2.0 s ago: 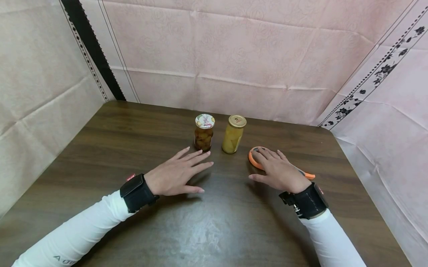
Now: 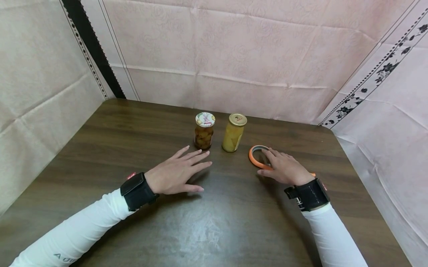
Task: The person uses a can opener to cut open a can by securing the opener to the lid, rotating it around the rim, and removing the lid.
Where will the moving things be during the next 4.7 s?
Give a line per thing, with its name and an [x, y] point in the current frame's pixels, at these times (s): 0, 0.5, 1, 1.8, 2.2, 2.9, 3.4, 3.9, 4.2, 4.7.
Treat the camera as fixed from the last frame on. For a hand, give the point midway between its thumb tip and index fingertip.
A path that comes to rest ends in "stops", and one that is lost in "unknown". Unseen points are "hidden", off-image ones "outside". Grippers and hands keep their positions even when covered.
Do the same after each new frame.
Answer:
right hand: [258, 161] [261, 159] [269, 164] [284, 175] [285, 177] [287, 176] [284, 173] [282, 169] [281, 171] [281, 166]

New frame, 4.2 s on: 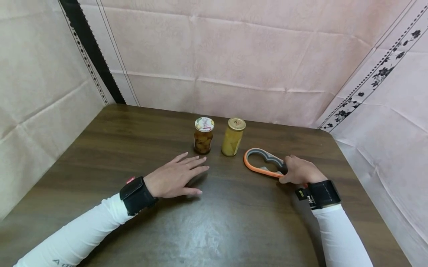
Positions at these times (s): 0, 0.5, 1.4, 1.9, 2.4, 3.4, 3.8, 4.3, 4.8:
orange and grey jar opener: [278, 165] [277, 163] [277, 155] [277, 156] [276, 157] [275, 159] stops
right hand: [280, 174] [280, 169] [282, 166] [281, 165] [280, 165] [281, 161] stops

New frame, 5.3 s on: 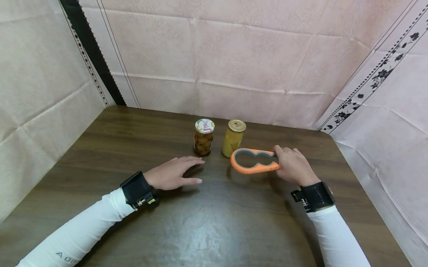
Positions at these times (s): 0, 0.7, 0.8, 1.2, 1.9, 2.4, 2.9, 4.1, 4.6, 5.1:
orange and grey jar opener: [270, 160] [267, 161] [267, 161] [266, 162] [265, 162] [264, 164] stops
left hand: [201, 172] [195, 160] [193, 157] [189, 150] [194, 141] [198, 139] [197, 139] [199, 138] [203, 137] [205, 135]
right hand: [275, 161] [271, 160] [271, 160] [269, 161] [268, 162] [267, 163] [266, 163] stops

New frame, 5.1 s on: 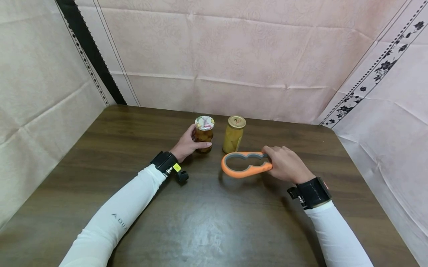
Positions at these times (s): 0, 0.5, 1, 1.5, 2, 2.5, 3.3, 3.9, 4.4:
orange and grey jar opener: [261, 162] [261, 162] [260, 164] [260, 164] [259, 164] [258, 165] [255, 166] [252, 167] [251, 169]
left hand: [205, 133] [207, 132] [209, 133] [210, 135] [210, 137] [210, 138] [210, 140] [210, 143] [210, 145]
right hand: [264, 161] [263, 162] [262, 163] [262, 163] [261, 163] [259, 163] [255, 162] [253, 164] [252, 165]

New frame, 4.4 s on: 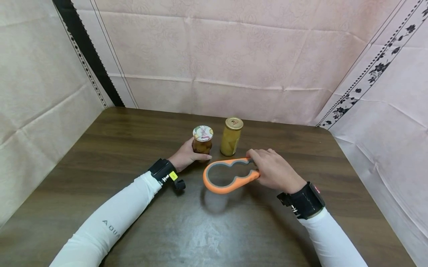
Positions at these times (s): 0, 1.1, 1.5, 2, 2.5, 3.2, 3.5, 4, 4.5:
orange and grey jar opener: [248, 170] [245, 174] [244, 175] [242, 177] [241, 177] [240, 181] stops
brown jar with floral lid: [202, 144] [204, 150] [205, 152] [206, 154] [208, 158] [210, 161] [211, 163] [213, 165] [215, 167]
left hand: [208, 146] [210, 154] [210, 156] [210, 158] [213, 162] [216, 168] [217, 169] [219, 171] [223, 177]
right hand: [249, 166] [245, 170] [244, 171] [243, 172] [243, 172] [241, 172] [240, 173] [237, 173] [236, 175]

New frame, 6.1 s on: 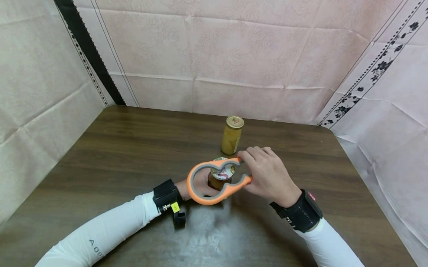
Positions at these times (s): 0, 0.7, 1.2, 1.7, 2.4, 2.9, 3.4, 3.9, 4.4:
orange and grey jar opener: [239, 173] [236, 169] [234, 169] [233, 169] stops
right hand: [240, 168] [241, 163] [238, 159] [235, 157] [234, 156] stops

